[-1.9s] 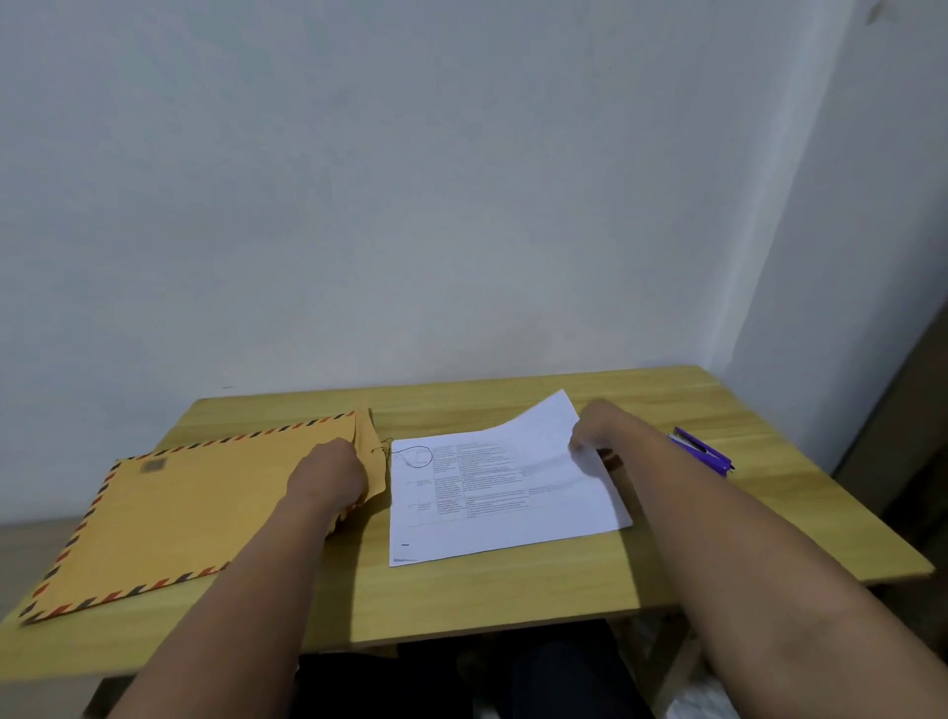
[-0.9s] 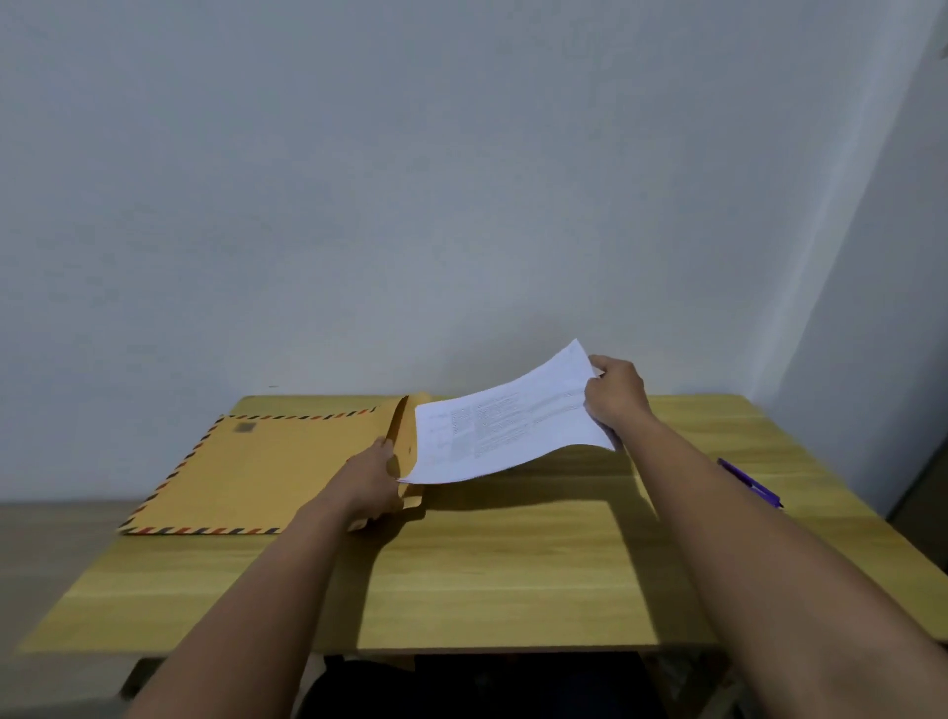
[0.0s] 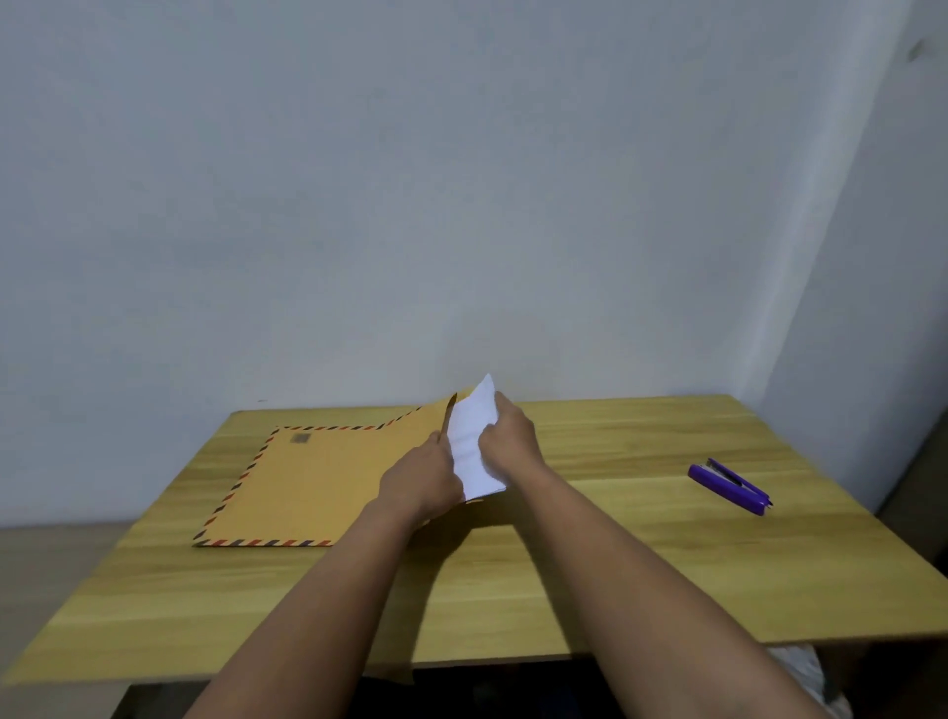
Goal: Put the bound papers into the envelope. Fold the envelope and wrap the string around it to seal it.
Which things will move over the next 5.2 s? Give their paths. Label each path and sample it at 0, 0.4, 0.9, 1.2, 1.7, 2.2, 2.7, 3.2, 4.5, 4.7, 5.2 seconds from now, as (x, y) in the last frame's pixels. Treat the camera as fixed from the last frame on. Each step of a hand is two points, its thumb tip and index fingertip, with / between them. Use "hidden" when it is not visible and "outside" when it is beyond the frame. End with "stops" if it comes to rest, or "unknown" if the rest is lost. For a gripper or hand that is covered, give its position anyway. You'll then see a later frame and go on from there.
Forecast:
yellow string-tie envelope with striped border: (329, 477) (326, 472) (334, 474) (332, 480) (301, 492) (422, 557) (459, 594) stops
left hand: (445, 482)/(444, 455) (440, 496)/(437, 445) (441, 488)/(443, 444) (450, 480)/(444, 441) (387, 518)/(383, 511) (444, 506)/(444, 496) (420, 480)/(417, 455) (411, 478)/(410, 452) (407, 474)/(404, 449) (405, 475)/(402, 448) (403, 477)/(394, 432)
right hand: (500, 435)/(492, 401) (504, 464)/(480, 454) (450, 470)/(431, 475) (471, 460)/(481, 451) (457, 484)/(465, 492) (486, 434)/(476, 434) (448, 475)/(459, 479) (431, 474)/(437, 481) (445, 476)/(447, 484) (441, 481)/(446, 482) (438, 432)/(434, 424)

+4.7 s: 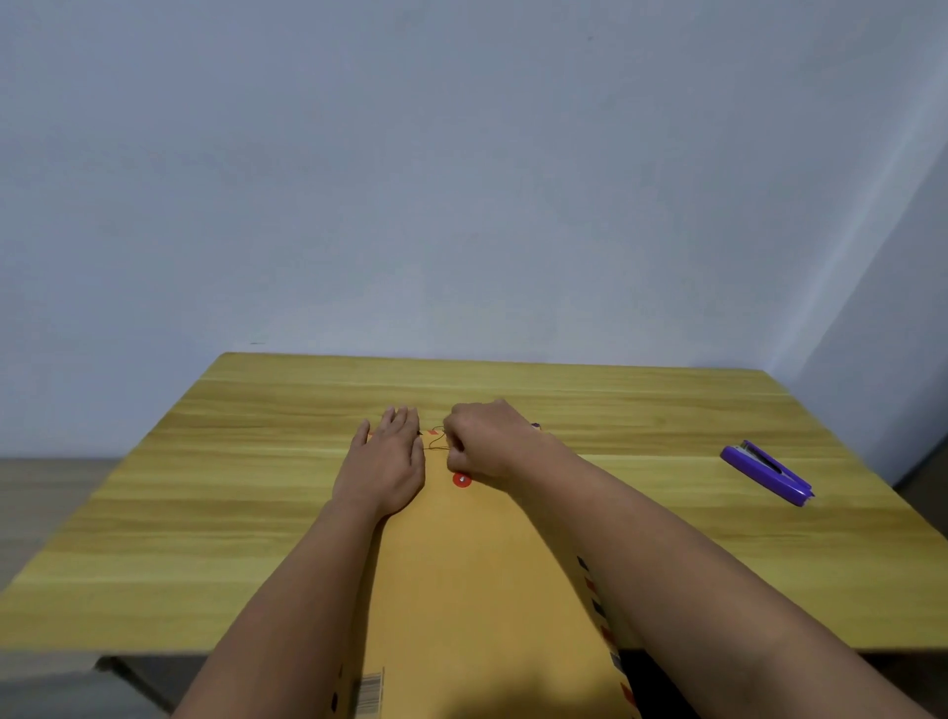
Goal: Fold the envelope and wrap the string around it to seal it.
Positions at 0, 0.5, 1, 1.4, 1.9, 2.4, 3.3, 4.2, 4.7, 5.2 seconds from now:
left hand: (415, 438)/(412, 408) (413, 440)/(404, 390) (411, 441)/(408, 396) (412, 440)/(418, 402) (412, 441)/(421, 411) (414, 442)/(423, 413) (416, 443)/(423, 415) (417, 443)/(427, 414) (418, 444)/(433, 414) (413, 443)/(420, 412)
right hand: (455, 448)/(460, 448) (455, 394)/(451, 384) (510, 340)/(509, 350) (478, 452)/(486, 456) (466, 404)/(476, 409) (482, 459)/(484, 459) (470, 483)/(468, 486) (454, 434)/(462, 437) (472, 415)/(475, 421) (443, 413)/(445, 420)

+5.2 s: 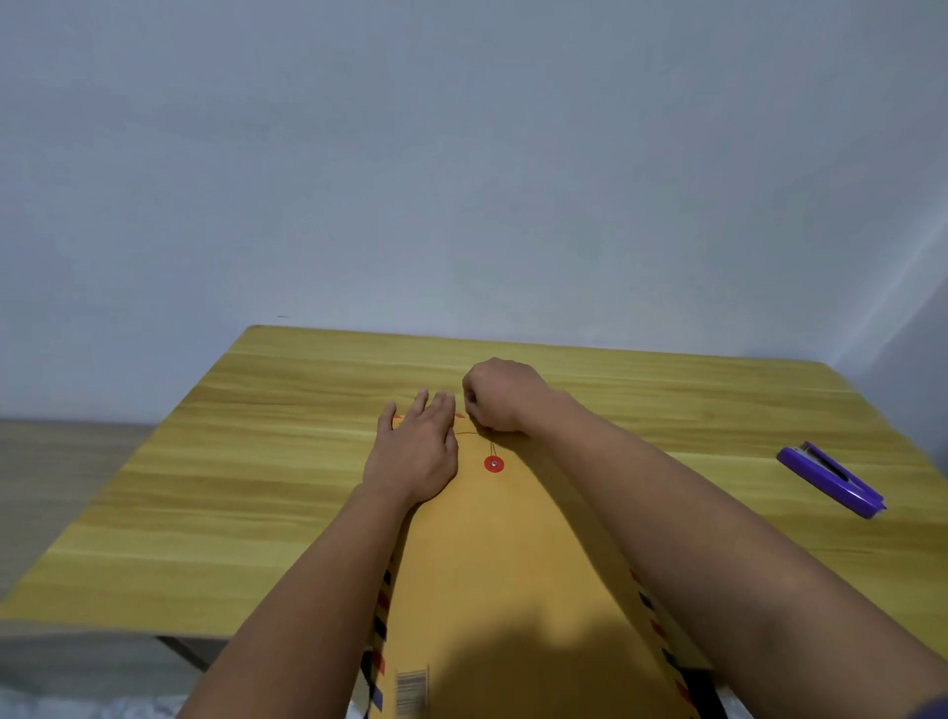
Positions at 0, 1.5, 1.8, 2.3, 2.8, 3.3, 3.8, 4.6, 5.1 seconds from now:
yellow string-tie envelope with striped border: (499, 554) (504, 552) (503, 551) (500, 552) (499, 554) (501, 554) (499, 551) (529, 371) (527, 442)
left hand: (444, 428)/(452, 396) (444, 432)/(445, 397) (443, 432)/(446, 396) (445, 430)/(448, 390) (445, 430)/(451, 390) (443, 429)/(450, 393) (443, 433)/(451, 396) (540, 241)/(553, 237) (505, 428)/(483, 397)
right hand: (475, 398)/(478, 406) (496, 476)/(483, 480) (483, 455)/(482, 468) (467, 405)/(469, 403) (489, 402)/(493, 406) (501, 430)/(506, 437) (565, 440)/(585, 409) (544, 185)/(523, 221) (534, 443)/(553, 417)

